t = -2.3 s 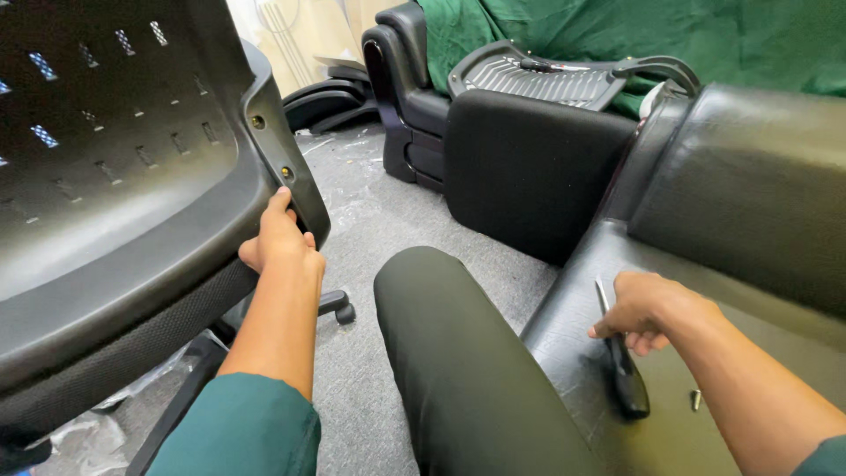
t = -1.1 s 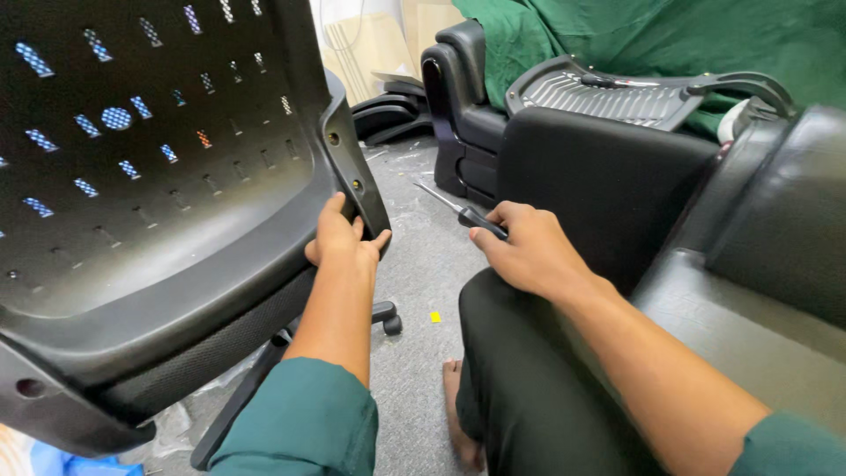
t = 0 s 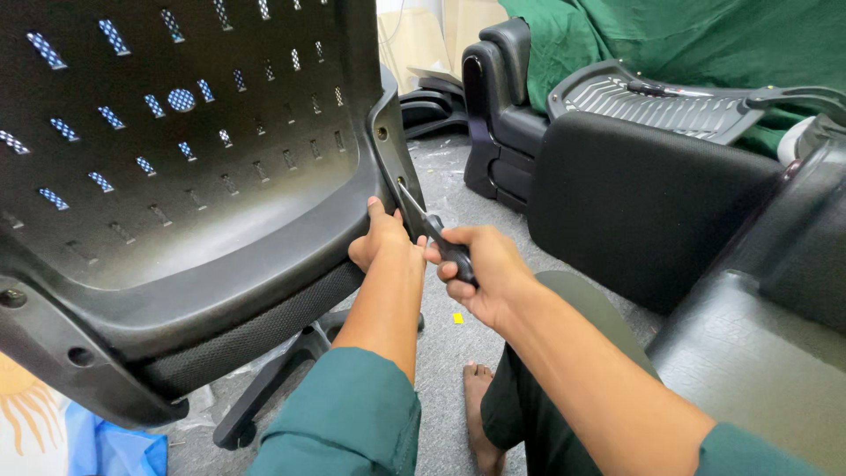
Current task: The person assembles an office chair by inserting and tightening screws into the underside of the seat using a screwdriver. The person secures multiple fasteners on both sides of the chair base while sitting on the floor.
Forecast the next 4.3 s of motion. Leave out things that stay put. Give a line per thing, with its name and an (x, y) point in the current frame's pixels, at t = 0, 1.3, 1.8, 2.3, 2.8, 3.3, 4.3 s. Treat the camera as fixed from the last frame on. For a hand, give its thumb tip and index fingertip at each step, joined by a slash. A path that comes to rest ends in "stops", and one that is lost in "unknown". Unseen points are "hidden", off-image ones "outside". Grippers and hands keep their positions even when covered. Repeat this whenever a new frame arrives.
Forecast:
black-handled screwdriver: (439, 235) (459, 219) (461, 203) (461, 215) (451, 214) (443, 219) (459, 218)
left hand: (372, 200)/(394, 215) (350, 196)/(374, 231) stops
right hand: (450, 232)/(440, 242) (474, 228)/(475, 234) (493, 213)/(499, 218) (496, 209)/(494, 224) (472, 208)/(460, 231) (453, 221)/(462, 234) (477, 211)/(471, 228)

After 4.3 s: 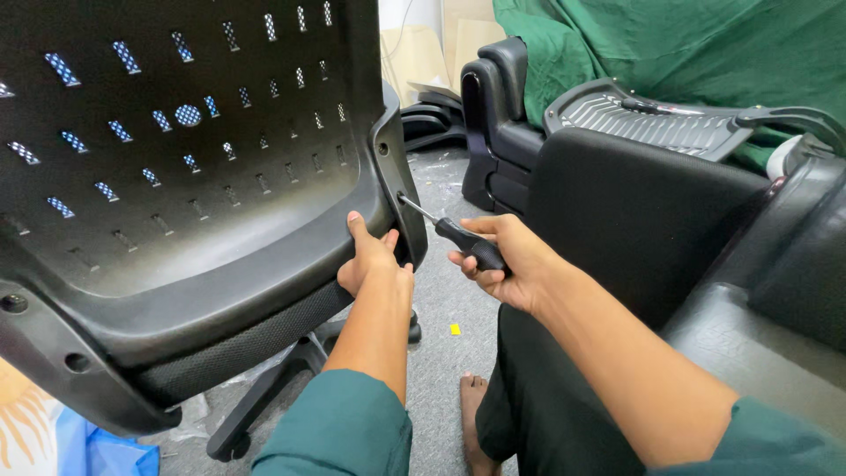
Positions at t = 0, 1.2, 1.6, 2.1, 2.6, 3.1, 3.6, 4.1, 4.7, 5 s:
right hand: (469, 224)/(464, 241) (453, 248)/(461, 241) (450, 243)/(457, 240) (465, 232)/(457, 244) (462, 230)/(450, 241) (453, 241)/(464, 241) (457, 245)/(467, 243) (457, 224)/(453, 241) (449, 229)/(440, 244) (452, 245)/(468, 240)

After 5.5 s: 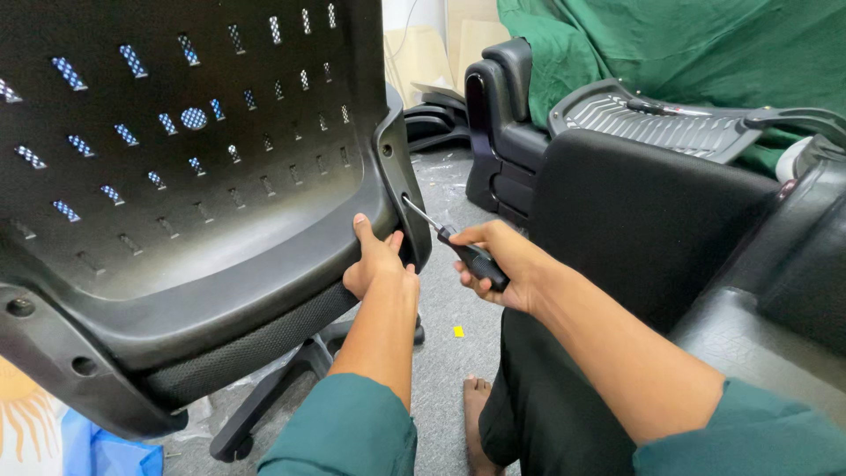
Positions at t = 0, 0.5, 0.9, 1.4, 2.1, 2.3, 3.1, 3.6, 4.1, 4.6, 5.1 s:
black-handled screwdriver: (455, 242) (454, 241) (454, 226) (450, 233) (452, 231) (448, 233) (444, 233) (458, 232) (523, 245) (610, 315) (716, 421)
black office chair: (213, 234) (215, 237) (213, 237) (209, 236) (208, 237) (209, 238) (209, 238) (212, 237) (208, 235) (343, 242) (343, 242)
left hand: (355, 217)/(378, 245) (356, 219)/(379, 248) (355, 218)/(380, 245) (354, 218)/(377, 248) (353, 219)/(374, 249) (355, 220)/(378, 249) (355, 220)/(378, 248) (354, 220)/(377, 248) (369, 222)/(395, 239) (469, 225)/(471, 226) (646, 272)/(636, 275)
right hand: (458, 240)/(464, 255) (460, 233)/(453, 248) (463, 239)/(471, 244) (465, 228)/(475, 235) (462, 242)/(470, 232) (460, 238)/(464, 239) (457, 242)/(459, 254) (471, 223)/(464, 231) (533, 243)/(523, 253) (606, 332)/(610, 315) (689, 436)/(711, 432)

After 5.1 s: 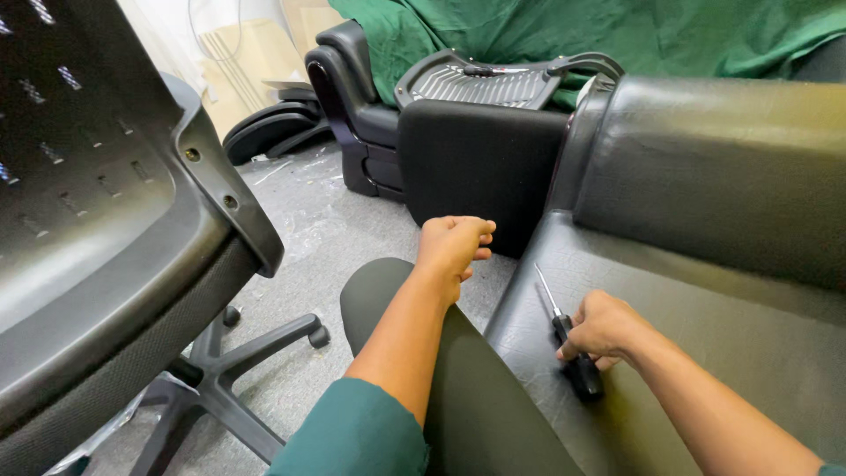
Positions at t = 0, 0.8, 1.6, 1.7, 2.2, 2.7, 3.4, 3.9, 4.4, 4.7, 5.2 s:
black-handled screwdriver: (566, 336) (593, 354) stops
black office chair: (93, 251) (93, 251) (93, 251) (93, 251) (93, 251) (56, 296) (81, 280) (59, 281) (66, 270) (80, 270) (93, 267)
small metal screw: hidden (643, 377) (567, 260) (547, 244) (437, 255) (311, 268) (234, 323) (135, 347) (113, 348) stops
left hand: (491, 223)/(487, 228) (486, 221)/(480, 228) (445, 195)/(443, 200) (416, 189)/(416, 194) (219, 246)/(221, 251) outside outside/(21, 388) (65, 364)/(75, 361) (105, 348)/(114, 343) (114, 345)/(120, 344) (117, 346)/(122, 348)
right hand: (562, 354)/(578, 346) (625, 363)/(657, 365) (548, 273)/(558, 277) (527, 258)/(537, 260) (412, 238)/(413, 237) (314, 266)/(319, 264) (252, 320)/(248, 319) (160, 339)/(153, 337) (136, 332)/(119, 329) (141, 329)/(132, 333) (152, 319)/(136, 327)

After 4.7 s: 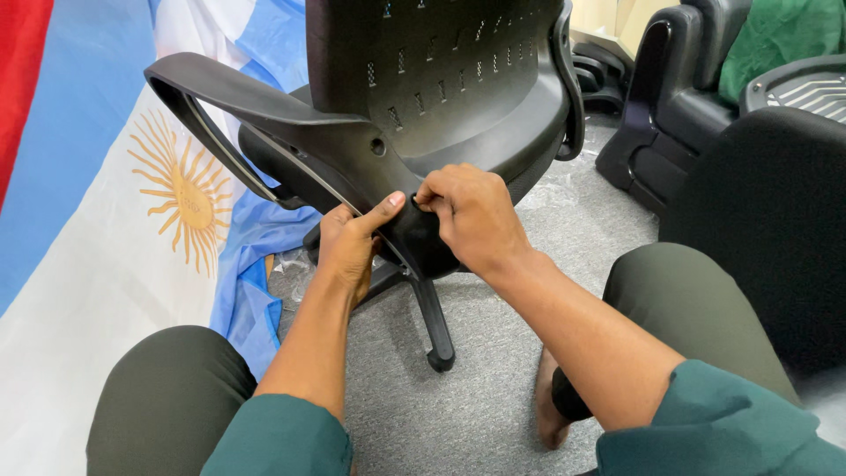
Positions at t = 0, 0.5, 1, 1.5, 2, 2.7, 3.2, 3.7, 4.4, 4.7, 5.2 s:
black office chair: (407, 130) (407, 132) (407, 133) (406, 135) (404, 134) (379, 128) (403, 126) stops
left hand: (400, 198)/(393, 199) (401, 200)/(393, 203) (399, 203)/(393, 203) (399, 204)/(394, 205) (396, 205)/(391, 204) (397, 211)/(314, 221) (520, 235)/(502, 251) (749, 211)/(710, 207) (800, 279)/(765, 270) (804, 282)/(768, 272) (820, 283)/(784, 274)
right hand: (430, 196)/(425, 196) (438, 193)/(431, 192) (428, 197)/(423, 187) (435, 188)/(434, 192) (417, 205)/(435, 185) (517, 186)/(527, 183) (667, 213)/(678, 196) (795, 269)/(810, 251) (838, 429)/outside outside (835, 411)/outside

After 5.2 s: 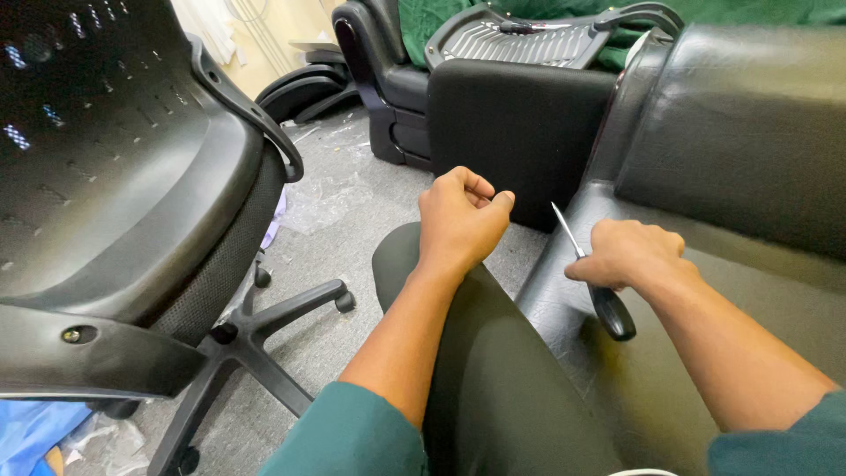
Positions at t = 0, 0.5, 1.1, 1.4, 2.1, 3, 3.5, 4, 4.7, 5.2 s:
black-handled screwdriver: (592, 275) (473, 165) (331, 229) (289, 262) (281, 275) (266, 270) (279, 271) (257, 290) (253, 295) (280, 304)
black office chair: (111, 218) (111, 218) (111, 218) (119, 213) (122, 218) (124, 219) (119, 225) (119, 226) (130, 225) (137, 222)
left hand: (507, 195)/(488, 199) (418, 189)/(405, 197) (259, 276)/(195, 285) (180, 294)/(47, 347) (181, 299)/(134, 289) (184, 296)/(140, 291) (181, 299)/(134, 292) (183, 300)/(137, 295) (185, 303)/(146, 300) (182, 303)/(149, 300)
right hand: (578, 275)/(607, 273) (489, 187)/(492, 165) (368, 248)/(356, 227) (331, 275)/(322, 250) (322, 276)/(314, 263) (328, 275)/(317, 243) (324, 233)/(346, 280) (309, 299)/(294, 269) (290, 313)/(279, 286) (283, 297)/(307, 313)

